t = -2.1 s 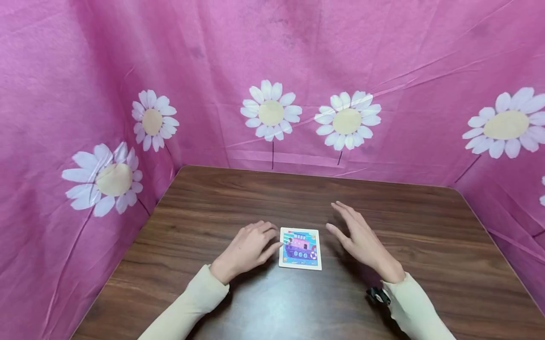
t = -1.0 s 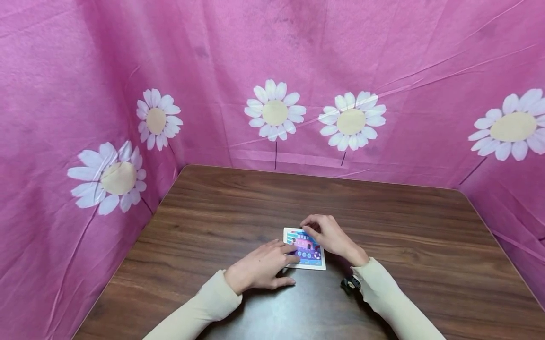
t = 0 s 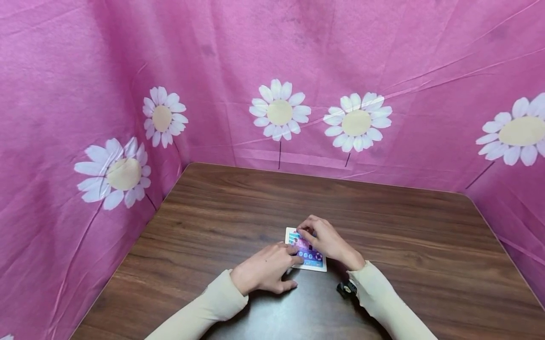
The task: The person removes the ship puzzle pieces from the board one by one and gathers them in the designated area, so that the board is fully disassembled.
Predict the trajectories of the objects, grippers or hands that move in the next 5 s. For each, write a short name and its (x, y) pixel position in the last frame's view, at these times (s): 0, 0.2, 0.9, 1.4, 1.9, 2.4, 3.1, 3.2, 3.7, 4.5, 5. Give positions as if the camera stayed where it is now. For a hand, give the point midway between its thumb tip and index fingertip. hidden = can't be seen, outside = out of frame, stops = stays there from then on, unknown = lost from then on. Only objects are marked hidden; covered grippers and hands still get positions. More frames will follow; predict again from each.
teal and white striped corner puzzle piece: (293, 237) (293, 237) (294, 238) (301, 232) (322, 227) (333, 230) (336, 232) stops
left hand: (304, 279) (306, 278) (307, 277) (307, 279) (308, 279) (308, 279) (310, 284) stops
right hand: (303, 234) (303, 235) (302, 236) (308, 232) (329, 227) (342, 231) (345, 233) (345, 233) (327, 232) (306, 237) (306, 239)

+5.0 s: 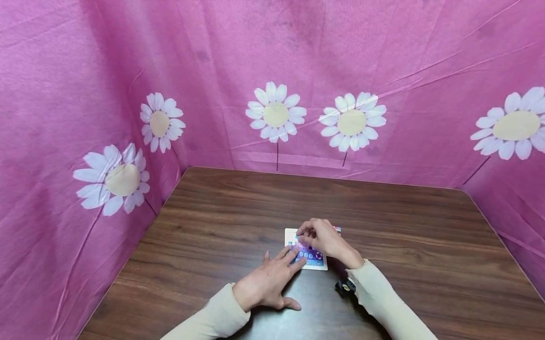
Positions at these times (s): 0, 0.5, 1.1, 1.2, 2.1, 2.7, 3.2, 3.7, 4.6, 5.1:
blue edge puzzle piece with ship windows: (302, 236) (304, 236) (305, 237) (304, 236) (304, 236) (304, 235) (306, 234) (322, 225) (352, 228) (353, 231)
right hand: (305, 239) (303, 240) (303, 242) (303, 241) (305, 241) (304, 237) (309, 238) (324, 226) (355, 229) (357, 231)

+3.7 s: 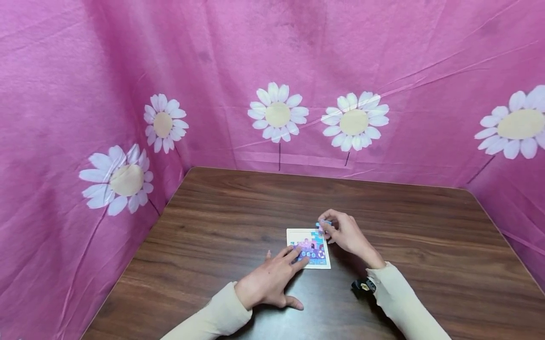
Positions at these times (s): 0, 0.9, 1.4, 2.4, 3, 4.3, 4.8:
blue edge puzzle piece with ship windows: (324, 225) (354, 228) (355, 231) hidden (355, 233) stops
right hand: (326, 225) (357, 229) (359, 231) (341, 234) (327, 238) (318, 244) (318, 244)

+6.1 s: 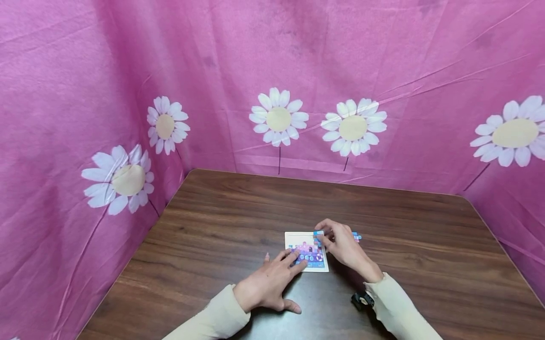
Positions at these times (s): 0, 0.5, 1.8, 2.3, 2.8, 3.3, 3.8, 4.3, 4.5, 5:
blue sky corner puzzle piece: (320, 236) (338, 235) (369, 236) stops
right hand: (324, 236) (344, 232) (376, 232) (376, 235) (379, 235) (378, 236) (375, 235) (350, 229) (334, 232) (314, 240)

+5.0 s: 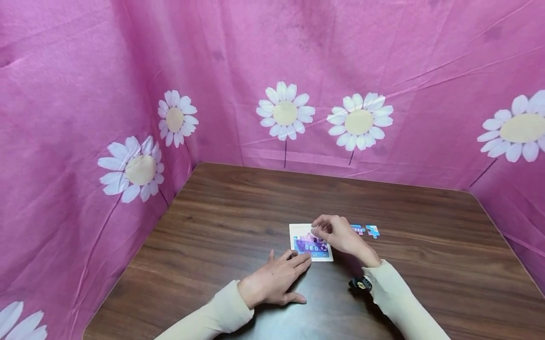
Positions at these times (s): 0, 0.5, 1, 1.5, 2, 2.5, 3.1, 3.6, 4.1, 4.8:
purple edge puzzle piece with ship bow: (299, 243) (299, 243) (299, 243) (299, 243) (299, 243) (299, 243) (299, 242) (299, 242) (303, 237) (328, 235)
right hand: (319, 232) (315, 237) (310, 241) (310, 240) (309, 241) (309, 243) (307, 240) (307, 242) (312, 239) (335, 235)

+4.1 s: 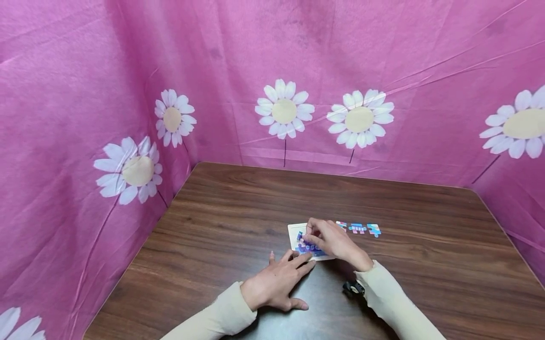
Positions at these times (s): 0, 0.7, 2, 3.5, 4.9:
purple edge puzzle piece with ship bow: (303, 237) (328, 235) (340, 244) hidden hidden
right hand: (312, 239) (336, 235) (349, 245) (319, 235) (311, 237)

